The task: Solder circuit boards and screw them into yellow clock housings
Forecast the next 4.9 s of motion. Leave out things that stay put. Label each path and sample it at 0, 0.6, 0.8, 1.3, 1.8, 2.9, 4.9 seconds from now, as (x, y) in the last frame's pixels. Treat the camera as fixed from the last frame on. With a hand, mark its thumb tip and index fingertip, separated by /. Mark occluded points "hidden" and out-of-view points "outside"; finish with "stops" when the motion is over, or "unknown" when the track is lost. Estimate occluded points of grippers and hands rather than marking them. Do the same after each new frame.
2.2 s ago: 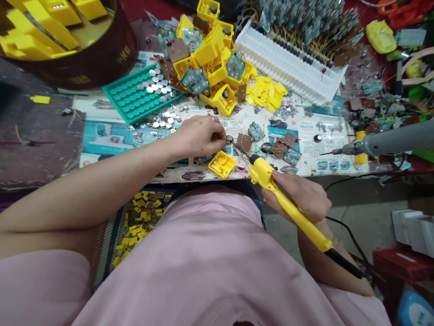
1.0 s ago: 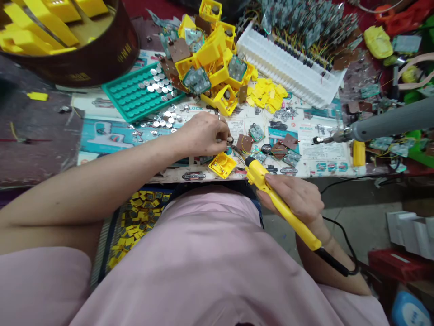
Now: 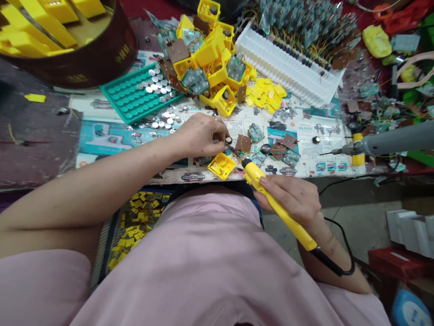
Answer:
yellow soldering iron: (275, 203) (275, 203) (277, 203) (281, 203) (281, 203) (285, 203) (292, 158)
left hand: (222, 144)/(219, 147) (222, 144)/(219, 147) (222, 144)/(219, 147) (224, 144)/(220, 146) (223, 144)/(221, 146) (224, 146)/(230, 147) (223, 140)/(219, 140)
right hand: (259, 191)/(260, 183) (260, 191)/(258, 181) (261, 191)/(261, 181) (263, 190)/(266, 180) (263, 190)/(266, 182) (265, 192)/(268, 179) (264, 160)/(270, 130)

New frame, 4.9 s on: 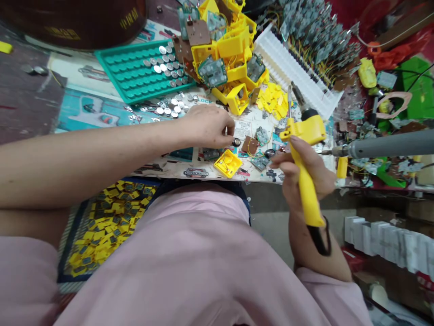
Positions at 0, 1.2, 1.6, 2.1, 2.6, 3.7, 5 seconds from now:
yellow soldering iron: (303, 168) (252, 135) (252, 135) (253, 135) hidden (307, 177) (314, 183)
right hand: (272, 165)/(288, 138) (241, 143)/(240, 126) stops

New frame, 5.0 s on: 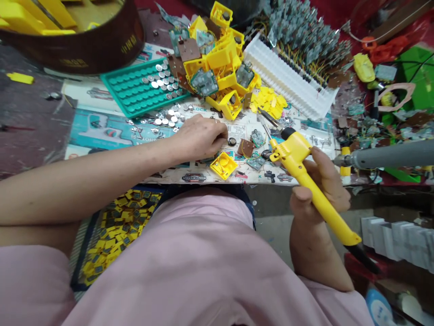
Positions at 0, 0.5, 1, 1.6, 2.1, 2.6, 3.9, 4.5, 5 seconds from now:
yellow soldering iron: (307, 181) (279, 198) (267, 200) (273, 200) (280, 197) (277, 194) stops
left hand: (223, 139)/(222, 139) (219, 142)/(216, 142) (219, 140)/(217, 140) (219, 140)/(218, 140) (217, 144)/(215, 144) (215, 144)/(213, 145) (215, 144)/(214, 145) (210, 144)/(209, 144) (214, 144)/(212, 144)
right hand: (288, 185)/(313, 151) (260, 186)/(265, 174) (260, 192)/(250, 188) (261, 193)/(257, 182) (261, 185)/(261, 176) (260, 184)/(261, 172) (257, 183)/(256, 174) (257, 182)/(257, 174) (254, 183)/(260, 179)

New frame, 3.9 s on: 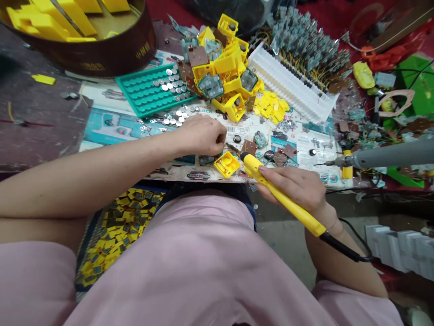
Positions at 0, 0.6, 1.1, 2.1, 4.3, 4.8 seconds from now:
yellow soldering iron: (278, 192) (279, 192) (280, 191) (312, 208) hidden hidden
circuit boards with wires and black buzzers: (283, 157) (283, 157) (283, 157) (283, 157) (304, 164) (303, 158)
left hand: (219, 144)/(218, 145) (214, 144)/(213, 145) (218, 144)/(216, 144) (227, 134)/(223, 130) (269, 158)/(262, 146) (309, 133)/(300, 134)
right hand: (260, 181)/(259, 171) (260, 180)/(261, 171) (257, 180)/(263, 176) (298, 197)/(318, 184) unknown

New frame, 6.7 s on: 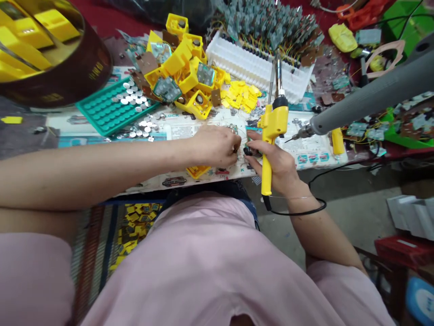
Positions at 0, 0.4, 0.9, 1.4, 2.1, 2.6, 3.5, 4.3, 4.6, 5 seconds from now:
yellow soldering iron: (269, 145) (267, 151) (276, 171) (269, 169) (259, 163) (261, 158) (259, 149) (257, 156) (300, 195) (361, 235)
circuit boards with wires and black buzzers: (245, 145) (245, 142) (250, 144) (248, 147) (239, 146) (243, 143) (240, 141) (236, 137) stops
left hand: (234, 154)/(231, 151) (224, 155)/(226, 152) (232, 159)/(236, 160) (236, 161)/(233, 160) (232, 158)/(229, 157) (233, 149)/(230, 148) (230, 160)/(230, 155) (230, 167)/(227, 164) (231, 164)/(226, 165) (242, 169)/(234, 171)
right hand: (250, 159)/(244, 144) (253, 162)/(244, 149) (247, 176)/(252, 169) (248, 171)/(249, 167) (241, 169)/(242, 159) (242, 164)/(242, 153) (241, 158)/(240, 145) (239, 162)/(238, 152) (272, 193)/(273, 174) (368, 232)/(357, 194)

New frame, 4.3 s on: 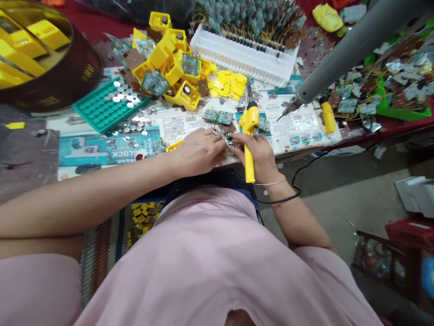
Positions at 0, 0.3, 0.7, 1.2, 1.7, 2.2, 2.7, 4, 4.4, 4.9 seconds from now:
yellow soldering iron: (248, 140) (288, 168) (348, 198) (292, 213) (285, 213) (301, 212) (291, 210) (291, 212) (292, 211) (294, 210)
left hand: (223, 154)/(220, 152) (223, 151)/(219, 153) (234, 154)/(229, 158) (236, 155)/(230, 160) (235, 154)/(232, 159) (236, 155)/(232, 161) (235, 155)/(231, 161) stops
right hand: (231, 148)/(230, 138) (262, 170)/(261, 151) (354, 193)/(342, 160) (268, 203)/(278, 196) (267, 201)/(271, 200) (278, 200)/(284, 194) (269, 202)/(279, 198) (269, 198)/(274, 199) (269, 197)/(274, 199) (273, 199)/(277, 198)

